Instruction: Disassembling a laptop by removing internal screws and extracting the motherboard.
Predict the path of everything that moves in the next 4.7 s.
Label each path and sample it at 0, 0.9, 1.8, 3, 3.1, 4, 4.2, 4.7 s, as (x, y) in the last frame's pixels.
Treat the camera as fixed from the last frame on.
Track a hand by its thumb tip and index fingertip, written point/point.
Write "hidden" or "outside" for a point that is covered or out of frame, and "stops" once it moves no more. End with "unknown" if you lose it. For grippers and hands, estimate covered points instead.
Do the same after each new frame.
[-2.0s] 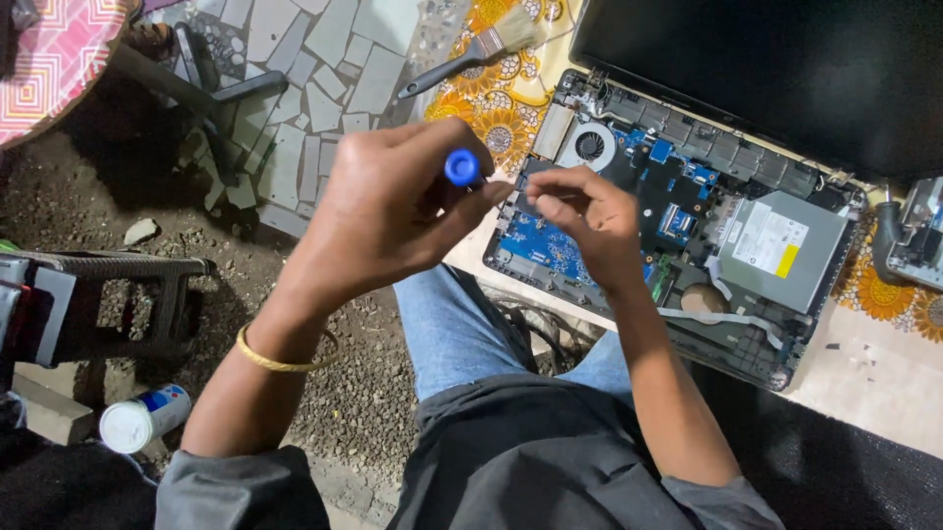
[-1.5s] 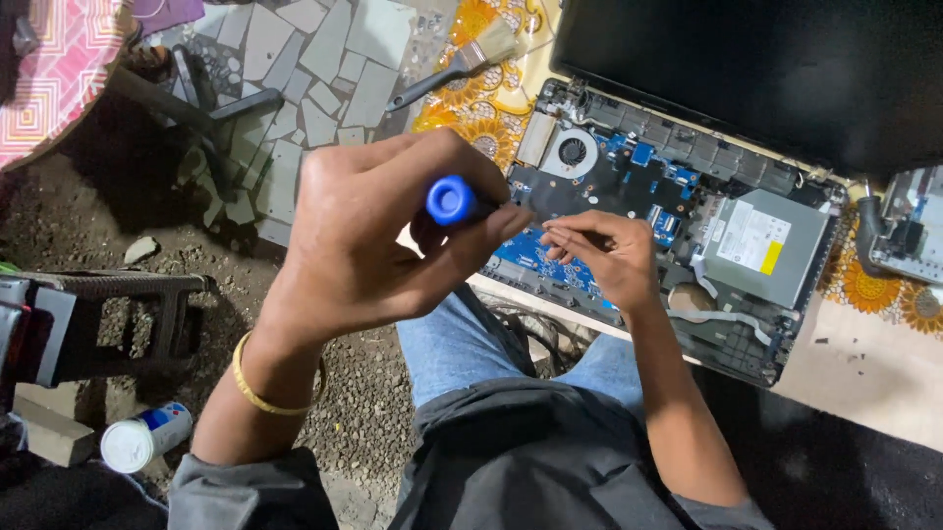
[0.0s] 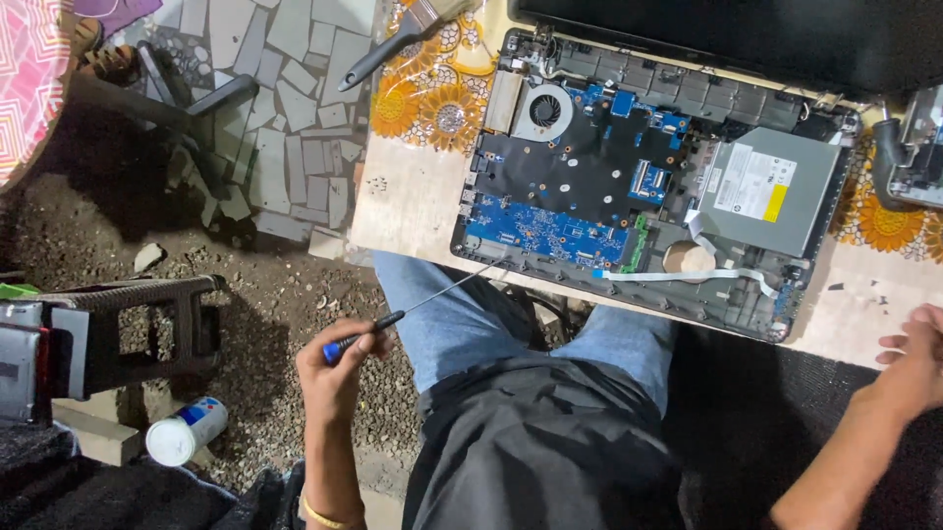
screwdriver with blue and black handle: (398, 315) (441, 312) (450, 315) (447, 315) (447, 316) (424, 340) (420, 339) (415, 307)
left hand: (371, 343)/(370, 330) (437, 333)/(433, 334) (451, 336)/(448, 339) (446, 334)/(443, 340) (446, 334)/(443, 339) (419, 365)/(421, 369) (417, 364)/(419, 362) (417, 330)/(420, 323)
right hand: (918, 322)/(927, 310) (698, 196)/(711, 167) (666, 151)/(699, 121) (660, 175)/(691, 130) (658, 178)/(692, 130) (675, 163)/(703, 126) (676, 165)/(703, 123) (672, 170)/(699, 139)

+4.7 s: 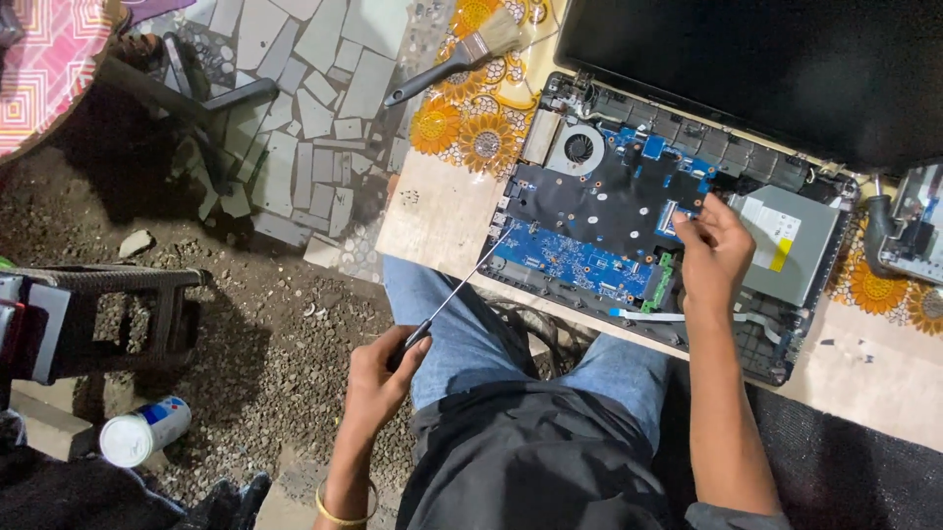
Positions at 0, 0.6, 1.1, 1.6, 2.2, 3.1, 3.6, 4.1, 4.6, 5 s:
screwdriver with blue and black handle: (429, 322) (467, 319) (469, 318) (520, 291) (566, 286) (570, 285) (567, 286) (569, 289) (564, 281) (562, 273)
left hand: (429, 345)/(431, 338) (463, 338)/(463, 333) (465, 336)/(465, 330) (511, 311)/(509, 303) (549, 298)/(547, 285) (554, 296)/(547, 290) (556, 295)/(550, 289) (554, 299)/(549, 292) (553, 297)/(547, 289) (550, 296)/(553, 277)
right hand: (679, 221)/(705, 197) (644, 142)/(652, 129) (641, 135)/(641, 129) (634, 130)/(643, 132) (636, 119)/(641, 123) (610, 121)/(613, 118) (627, 114)/(622, 115) (645, 124)/(633, 106) (703, 252)/(732, 229) (651, 243)/(692, 219)

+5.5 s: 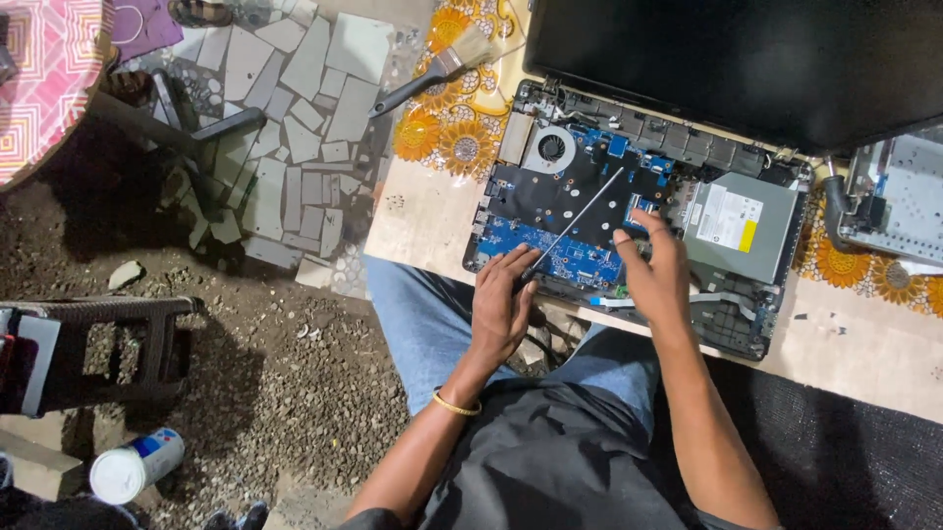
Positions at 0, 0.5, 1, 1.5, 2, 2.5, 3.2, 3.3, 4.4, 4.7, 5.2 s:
screwdriver with blue and black handle: (547, 252) (531, 246) (437, 237) (471, 246) (466, 243) (462, 243) (462, 243) (461, 243) (450, 244) (444, 255) (481, 240)
blue laptop motherboard with black film: (573, 206) (577, 208) (593, 204) (591, 201) (584, 202) (588, 215) (582, 227) (583, 220) (645, 291) (667, 325) (617, 344)
left hand: (539, 279)/(538, 257) (524, 281)/(529, 264) (451, 259)/(448, 256) (466, 266)/(465, 263) (463, 264)/(463, 259) (461, 260)/(461, 258) (461, 255)/(459, 258) (462, 255)/(459, 259) (455, 256)/(450, 260) (466, 272)/(470, 273) (502, 255)/(513, 253)
right hand: (620, 228)/(635, 209) (655, 204)/(668, 196) (644, 207)/(678, 188) (646, 204)/(672, 170) (646, 201)/(667, 166) (652, 213)/(669, 175) (647, 220)/(661, 179) (652, 217)/(664, 177) (726, 305)/(748, 264) (738, 362)/(766, 328) (653, 442)/(691, 394)

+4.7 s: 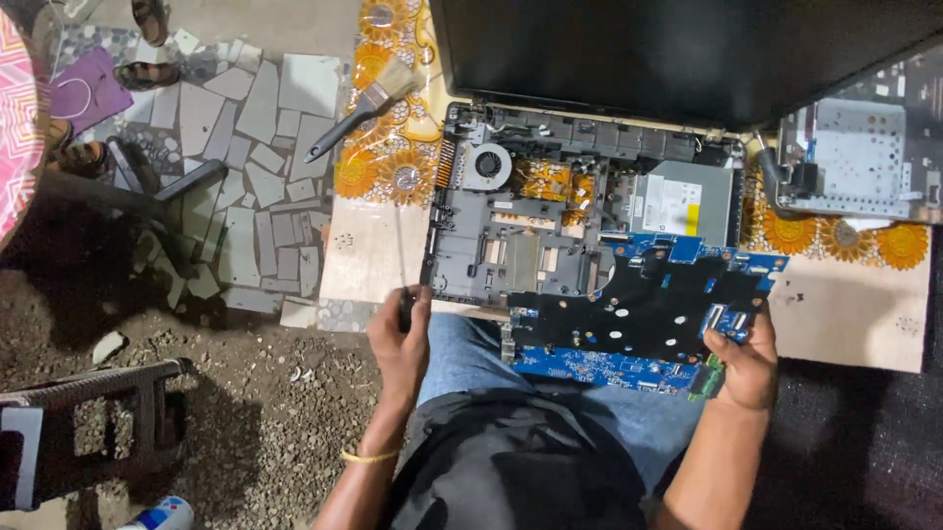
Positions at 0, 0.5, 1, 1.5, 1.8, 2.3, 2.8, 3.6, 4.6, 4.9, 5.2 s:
screwdriver with blue and black handle: (404, 283) (430, 264) (419, 276) (409, 287) (403, 293) (528, 316) (503, 298) (446, 273) stops
blue laptop motherboard with black film: (638, 314) (575, 344) (418, 406) (453, 404) (538, 371) (622, 377) (850, 306) (846, 177) (794, 176) stops
left hand: (427, 295)/(432, 295) (451, 275)/(465, 270) (454, 281)/(476, 292) (468, 287)/(485, 306) (426, 301)/(433, 326) (530, 342)/(535, 356) (515, 318)/(529, 327) (456, 299)/(443, 285) (453, 297)/(452, 274) stops
right hand: (713, 339)/(733, 302) (625, 435)/(652, 383) outside/(479, 452) (556, 507)/(512, 429) (657, 478)/(609, 371) (722, 391)/(718, 375) (942, 417)/(937, 387) (883, 258)/(872, 243) (506, 193)/(525, 149) (497, 193)/(508, 141) (497, 190)/(508, 141)

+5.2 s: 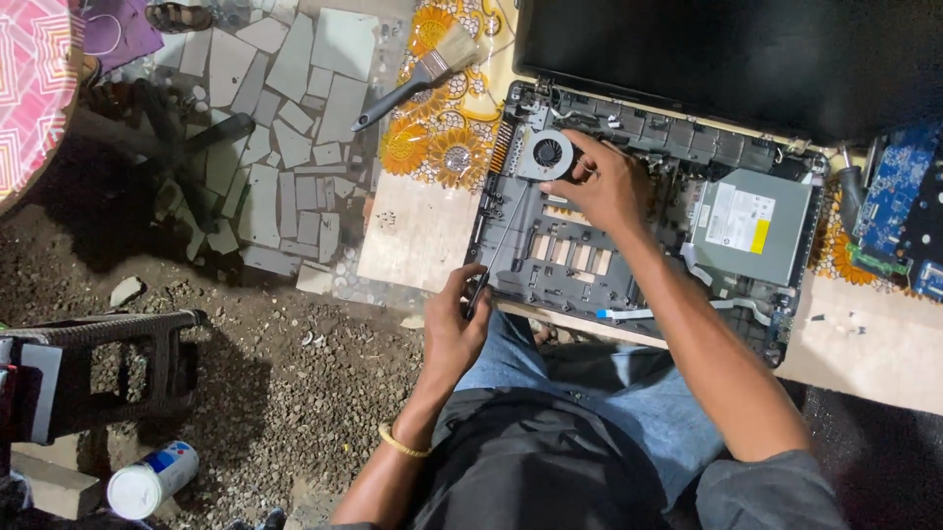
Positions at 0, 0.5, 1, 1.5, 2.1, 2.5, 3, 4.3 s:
screwdriver with blue and black handle: (488, 268) (459, 267) (443, 202) (433, 100) (496, 75) (505, 75) (506, 68) (484, 51)
left hand: (484, 292)/(486, 268) (456, 284)/(455, 264) (424, 229)/(426, 204) (465, 71)/(443, 102) (521, 42)/(497, 70) (534, 44)/(506, 72) (535, 39)/(508, 64) (513, 19)/(490, 48)

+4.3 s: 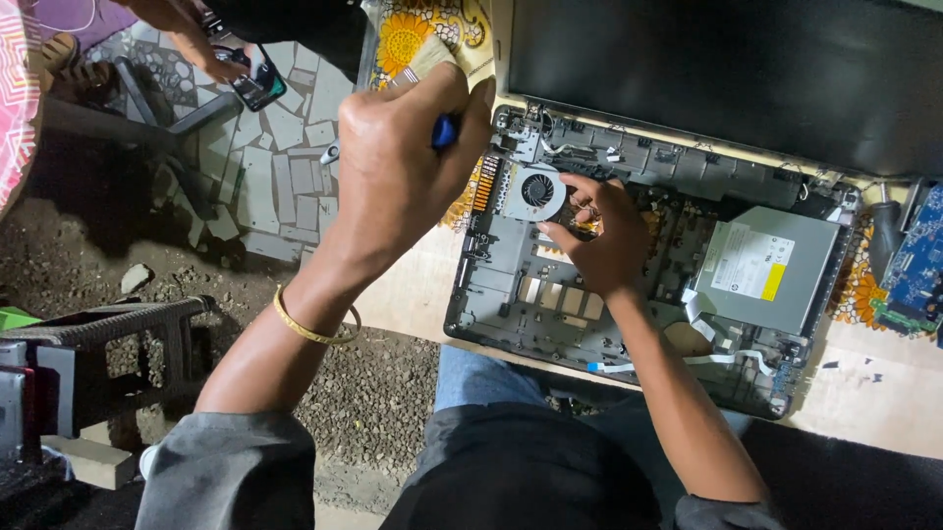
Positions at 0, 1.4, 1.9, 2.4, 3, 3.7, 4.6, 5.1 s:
screwdriver with blue and black handle: (446, 132) hidden hidden hidden hidden hidden (561, 116) (540, 93)
left hand: (485, 86)/(454, 130) (558, 139)/(562, 151) (583, 152)/(584, 178) (565, 132)/(555, 154) (580, 129)/(565, 126) (749, 105)/(677, 92) (597, 134)/(528, 114) (566, 121)/(528, 106)
right hand: (546, 227)/(564, 179) (550, 225)/(576, 202) (549, 227)/(574, 213) (550, 229)/(569, 198) (540, 197)/(571, 128) (560, 144)/(582, 128) (543, 134)/(559, 114) (545, 144)/(556, 104)

